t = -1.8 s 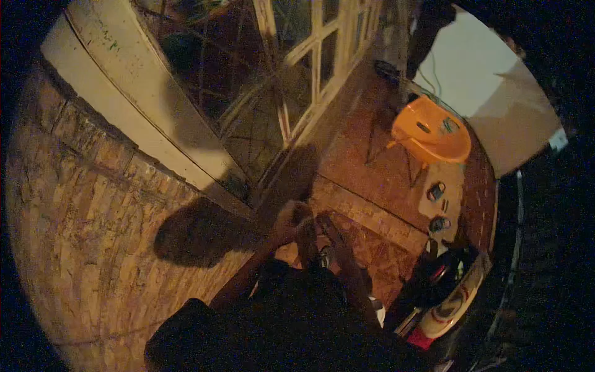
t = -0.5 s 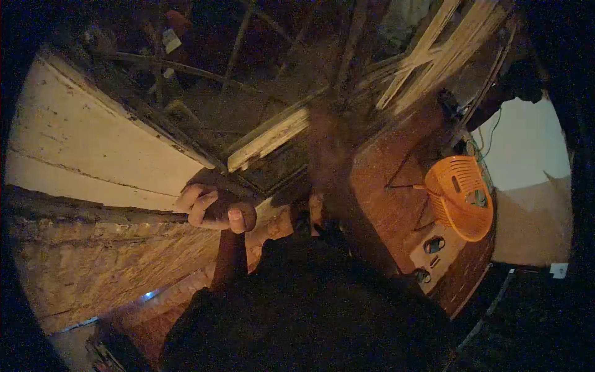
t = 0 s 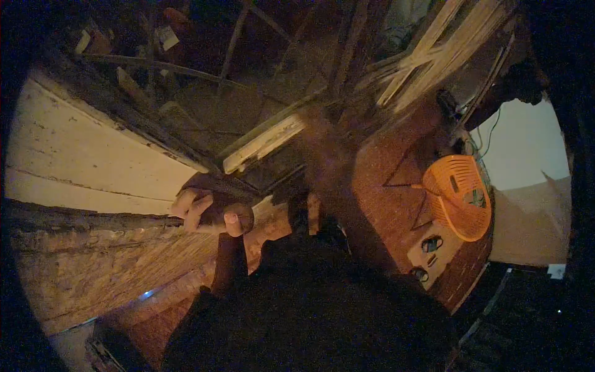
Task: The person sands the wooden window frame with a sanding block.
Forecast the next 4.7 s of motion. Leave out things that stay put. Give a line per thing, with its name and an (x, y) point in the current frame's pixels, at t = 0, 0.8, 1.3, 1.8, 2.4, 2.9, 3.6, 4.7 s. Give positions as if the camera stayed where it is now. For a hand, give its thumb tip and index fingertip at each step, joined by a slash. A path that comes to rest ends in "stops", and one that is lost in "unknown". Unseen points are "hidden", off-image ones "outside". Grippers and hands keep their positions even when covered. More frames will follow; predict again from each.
reddish-brown sanding block: hidden (297, 147) (306, 134) (316, 134) (305, 141) (304, 145) (300, 155) (266, 162)
left hand: (244, 190)/(229, 173) (229, 193)/(218, 175) (224, 194)/(217, 174) (231, 198)/(224, 177) (224, 196)/(216, 176) (243, 237)/(218, 221) (272, 249)/(252, 237) (227, 210)/(211, 190)
right hand: (297, 149)/(292, 129) (279, 170)/(274, 147) (272, 169)/(266, 145) (282, 166)/(277, 140) (280, 169)/(273, 149) (286, 165)/(278, 149) (289, 163)/(284, 144) (268, 170)/(269, 146)

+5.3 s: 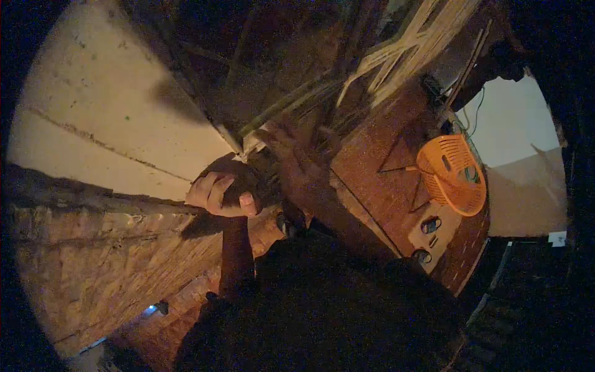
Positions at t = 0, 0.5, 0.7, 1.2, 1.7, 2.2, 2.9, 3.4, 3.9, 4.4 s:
reddish-brown sanding block: (284, 138) (290, 133) (292, 132) (298, 128) (344, 87) (375, 120) (386, 105) (392, 61) (397, 54) (397, 55)
left hand: (246, 188)/(226, 171) (249, 187)/(228, 170) (250, 185)/(228, 169) (253, 184)/(230, 169) (260, 178)/(235, 165) (344, 139)/(327, 129) (382, 109)/(376, 106) (349, 96)/(330, 76) (339, 103)/(314, 84) (340, 102)/(315, 83)
right hand: (286, 145)/(289, 123) (319, 114)/(328, 96) (316, 120)/(324, 103) (302, 129)/(310, 114) (323, 115)/(327, 103) (386, 128)/(375, 120) (398, 111)/(385, 104) (391, 79)/(386, 59) (395, 67)/(389, 55) (387, 72)/(380, 57)

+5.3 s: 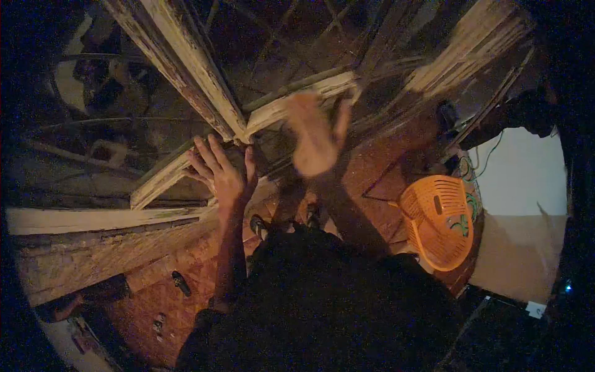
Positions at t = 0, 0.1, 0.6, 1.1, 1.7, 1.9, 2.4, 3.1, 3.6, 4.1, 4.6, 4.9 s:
reddish-brown sanding block: (312, 106) (338, 89) (284, 124) (351, 91) (362, 94) (360, 94) (339, 104) (332, 136) (306, 191) (288, 218) (271, 246) (278, 261)
right hand: (303, 127)/(294, 103) (313, 121)/(306, 95) (291, 136)/(277, 113) (326, 115)/(318, 92) (345, 111)/(345, 83) (335, 115)/(326, 93) (327, 120)/(320, 98) (330, 149)/(325, 133) (319, 205)/(312, 189) (303, 219)/(295, 211) (283, 270)/(270, 258) (281, 281)/(272, 266)

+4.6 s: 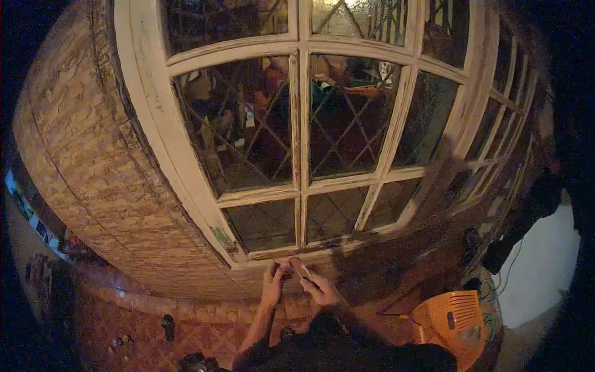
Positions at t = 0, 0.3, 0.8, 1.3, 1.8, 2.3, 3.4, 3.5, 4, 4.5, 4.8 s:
reddish-brown sanding block: (297, 268) (299, 279) (317, 264) (328, 248) (307, 256) (276, 276) (303, 285) (303, 285) (292, 284) (333, 274) (393, 224)
left hand: (283, 265)/(282, 261) (289, 274)/(292, 277) (303, 263)/(305, 263) (313, 250)/(312, 251) (299, 262)/(294, 255) (270, 277)/(265, 271) (296, 288)/(293, 279) (297, 287)/(293, 280) (293, 287)/(282, 280) (290, 275)/(284, 273) (256, 229)/(250, 229)
right hand: (302, 283)/(295, 272) (297, 290)/(295, 277) (317, 277)/(315, 263) (331, 266)/(329, 249) (313, 266)/(306, 258) (282, 281)/(273, 274) (309, 292)/(304, 281) (308, 292)/(305, 281) (294, 291)/(296, 279) (332, 277)/(322, 272) (394, 234)/(389, 213)

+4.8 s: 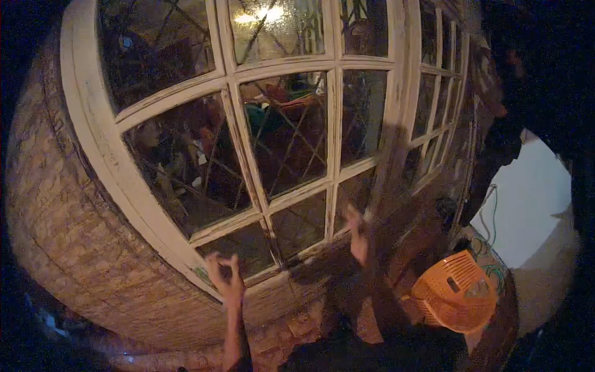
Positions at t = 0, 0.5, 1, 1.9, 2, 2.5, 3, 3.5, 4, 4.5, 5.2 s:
reddish-brown sanding block: (355, 217) (345, 83) (295, 80) (288, 77) (281, 80) (274, 78) (311, 71) (288, 80) (323, 71) (265, 82) (349, 165)
left hand: (231, 258)/(225, 259) (112, 101)/(96, 95) (117, 73)/(100, 59) (115, 75)/(99, 61) (117, 74)/(98, 61) (116, 74)/(100, 61) (118, 75)/(98, 61) (117, 77)/(102, 64) (111, 82)/(98, 68) (130, 87)/(123, 65) (327, 172)/(320, 165)
right hand: (359, 225)/(349, 209) (335, 90)/(335, 72) (296, 94)/(294, 73) (285, 94)/(288, 69) (277, 99)/(278, 73) (275, 95)/(277, 70) (293, 88)/(296, 63) (288, 92)/(286, 68) (301, 83)/(306, 62) (266, 98)/(264, 74) (361, 173)/(340, 152)

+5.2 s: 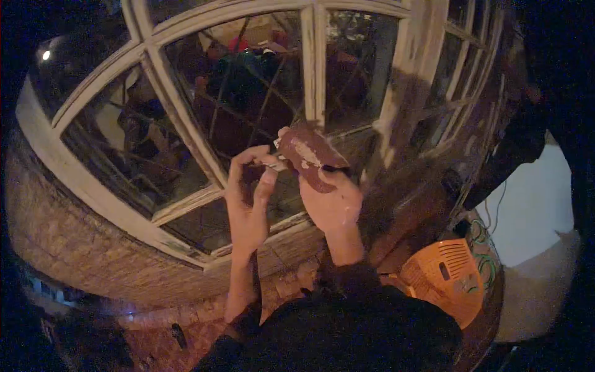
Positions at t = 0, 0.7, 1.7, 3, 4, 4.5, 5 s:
reddish-brown sanding block: (311, 155) (334, 180) (344, 212) (400, 203) (280, 13) (239, 26) (234, 23)
left hand: (271, 168)/(265, 153) (317, 174)/(309, 173) (324, 216)/(324, 209) (296, 171)/(283, 155) (228, 140)/(196, 123) (228, 144)/(197, 124) (229, 143)/(201, 124)
right hand: (326, 172)/(301, 133) (349, 196)/(335, 178) (342, 217)/(338, 209) (389, 208)/(388, 199) (281, 26)/(279, 6) (253, 32)/(239, 18) (245, 31)/(231, 15)

